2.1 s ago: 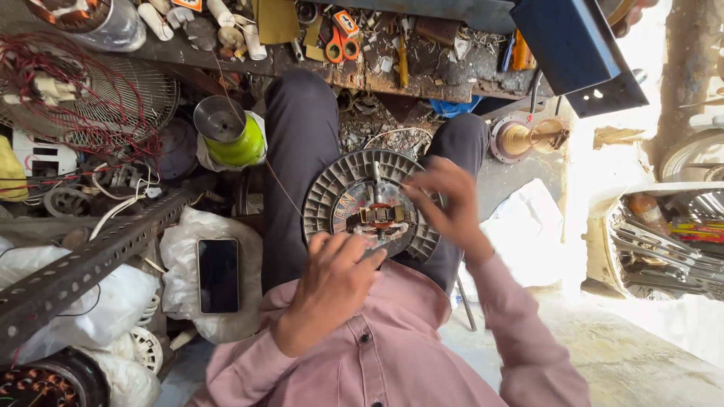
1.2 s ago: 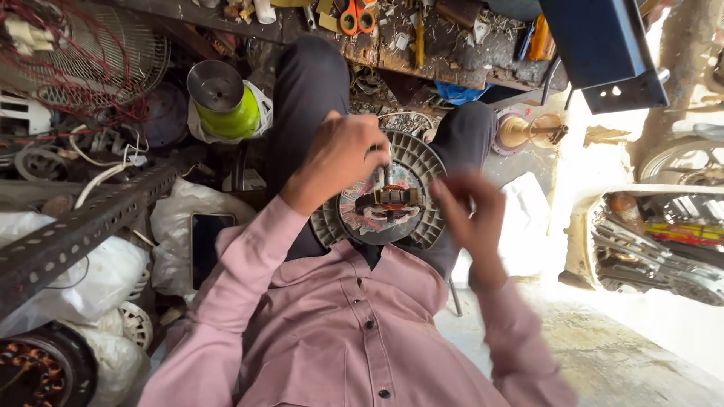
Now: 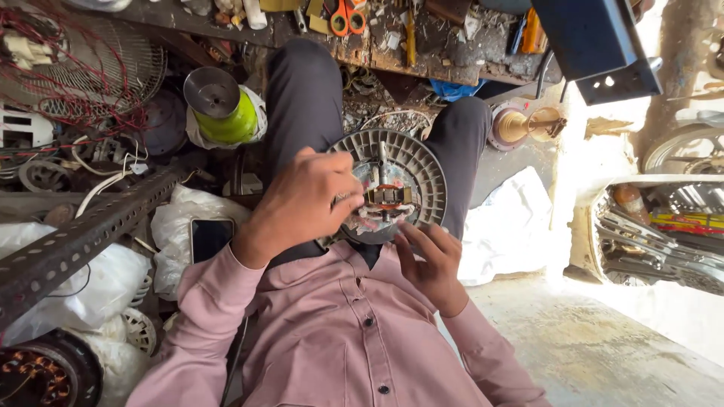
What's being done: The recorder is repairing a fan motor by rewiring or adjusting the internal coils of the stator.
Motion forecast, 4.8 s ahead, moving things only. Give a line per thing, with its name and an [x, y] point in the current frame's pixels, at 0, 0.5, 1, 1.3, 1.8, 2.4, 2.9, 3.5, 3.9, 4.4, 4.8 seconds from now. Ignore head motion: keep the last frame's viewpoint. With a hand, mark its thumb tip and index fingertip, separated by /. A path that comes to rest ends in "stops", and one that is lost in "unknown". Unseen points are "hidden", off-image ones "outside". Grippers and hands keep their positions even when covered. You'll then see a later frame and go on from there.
thin copper winding wire: [360, 197] [367, 175] [364, 175] [379, 157] [405, 169] [363, 201] [390, 152] [294, 165] [305, 138] [305, 140] [301, 148]
left hand: [362, 196]/[357, 192] [370, 176]/[367, 175] [361, 181]/[353, 176] [380, 159]/[369, 153] [415, 199]/[395, 196] [365, 204]/[354, 207] [393, 148]/[378, 138] [381, 250]/[390, 230] [395, 211]/[394, 206] [398, 216]/[400, 208] [403, 229]/[408, 205]
right hand: [396, 234]/[398, 218] [387, 231]/[392, 212] [381, 233]/[387, 210] [414, 215]/[416, 214] [407, 170]/[403, 165] [391, 228]/[392, 205] [395, 161]/[398, 161] [399, 179]/[390, 175] [409, 182]/[403, 169] [408, 197]/[410, 187] [420, 191]/[419, 186]

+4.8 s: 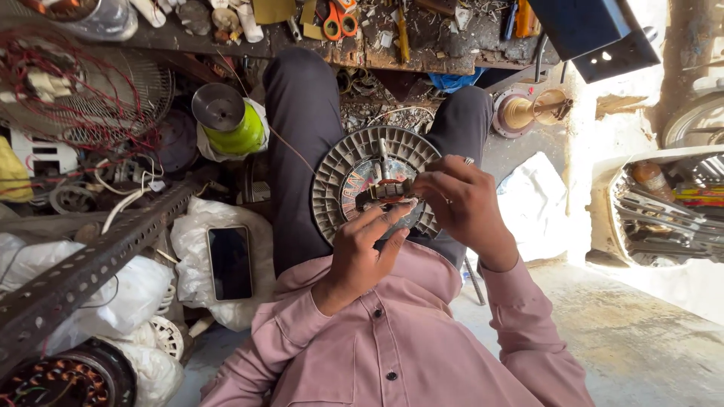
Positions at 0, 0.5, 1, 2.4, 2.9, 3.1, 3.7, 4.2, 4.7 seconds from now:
thin copper winding wire: [301, 158] [300, 145] [296, 174] [278, 231] [268, 226] [268, 222] [291, 191] [380, 186] [396, 184]
left hand: [406, 228]/[409, 204] [417, 242]/[411, 195] [407, 250]/[403, 216] [386, 272]/[377, 276] [380, 261]/[374, 263] [377, 258]/[373, 256] [383, 262]/[389, 253] [387, 184]/[379, 183] [397, 188]/[378, 185]
right hand: [420, 189]/[417, 184] [416, 168]/[412, 164] [406, 175]/[400, 168] [432, 196]/[427, 213] [421, 171]/[416, 206] [432, 174]/[425, 204] [418, 234]/[418, 223] [401, 246]/[406, 219] [392, 196]/[385, 190]

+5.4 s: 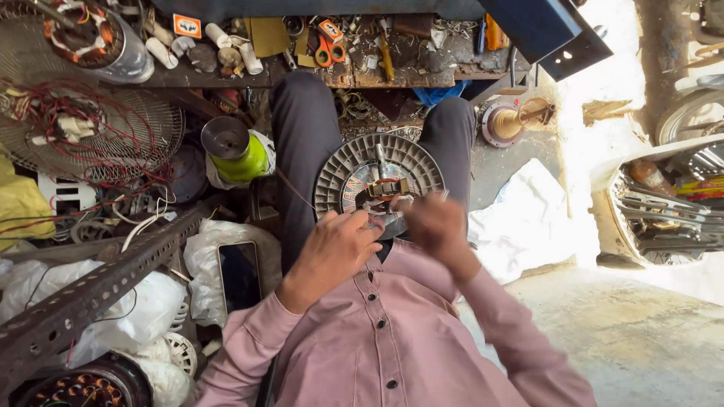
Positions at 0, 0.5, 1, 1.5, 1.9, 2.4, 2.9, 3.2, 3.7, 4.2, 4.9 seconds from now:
thin copper winding wire: [299, 194] [376, 157] [397, 160] [304, 178] [309, 166] [302, 150] [299, 155] [303, 165] [295, 195] [374, 181] [368, 149]
left hand: [381, 249]/[382, 231] [381, 158]/[372, 156] [403, 174]/[400, 177] [385, 250]/[388, 234] [397, 225]/[394, 222] [396, 219]/[411, 207] [395, 221]/[399, 217] [406, 224]/[407, 214] [385, 262]/[385, 259] [375, 184]/[364, 181] [370, 153]/[357, 154]
right hand: [404, 207]/[398, 197] [399, 223]/[403, 209] [395, 166]/[385, 162] [406, 210]/[398, 201] [408, 204]/[401, 196] [421, 184]/[424, 180] [423, 182]/[422, 182] [419, 161]/[417, 158] [409, 170]/[402, 156] [398, 229]/[397, 214] [406, 210]/[413, 207]

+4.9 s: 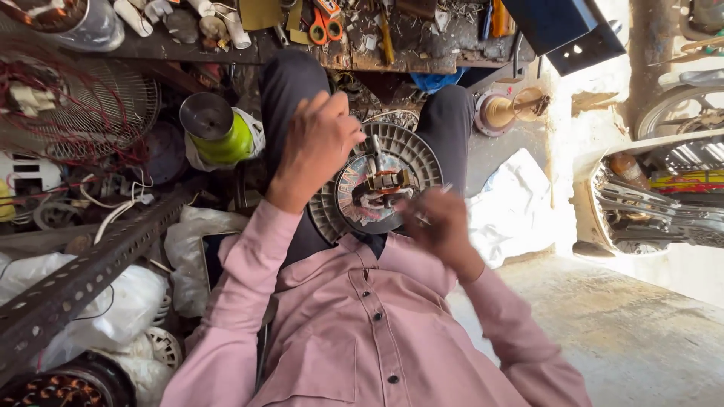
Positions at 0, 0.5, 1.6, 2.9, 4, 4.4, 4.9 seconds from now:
thin copper winding wire: [362, 136] [391, 165] [298, 140] [365, 132] [295, 136] [377, 153] [374, 151]
left hand: [364, 140]/[350, 140] [399, 181]/[392, 181] [412, 262]/[410, 219] [368, 131]/[358, 129] [411, 229]/[408, 182] [418, 224]/[410, 162] [409, 232]/[399, 173]
right hand: [401, 200]/[408, 197] [393, 164]/[387, 163] [388, 162]/[385, 160] [403, 179]/[418, 182] [382, 152]/[384, 154] [370, 152]/[373, 152] [371, 151]/[372, 152]

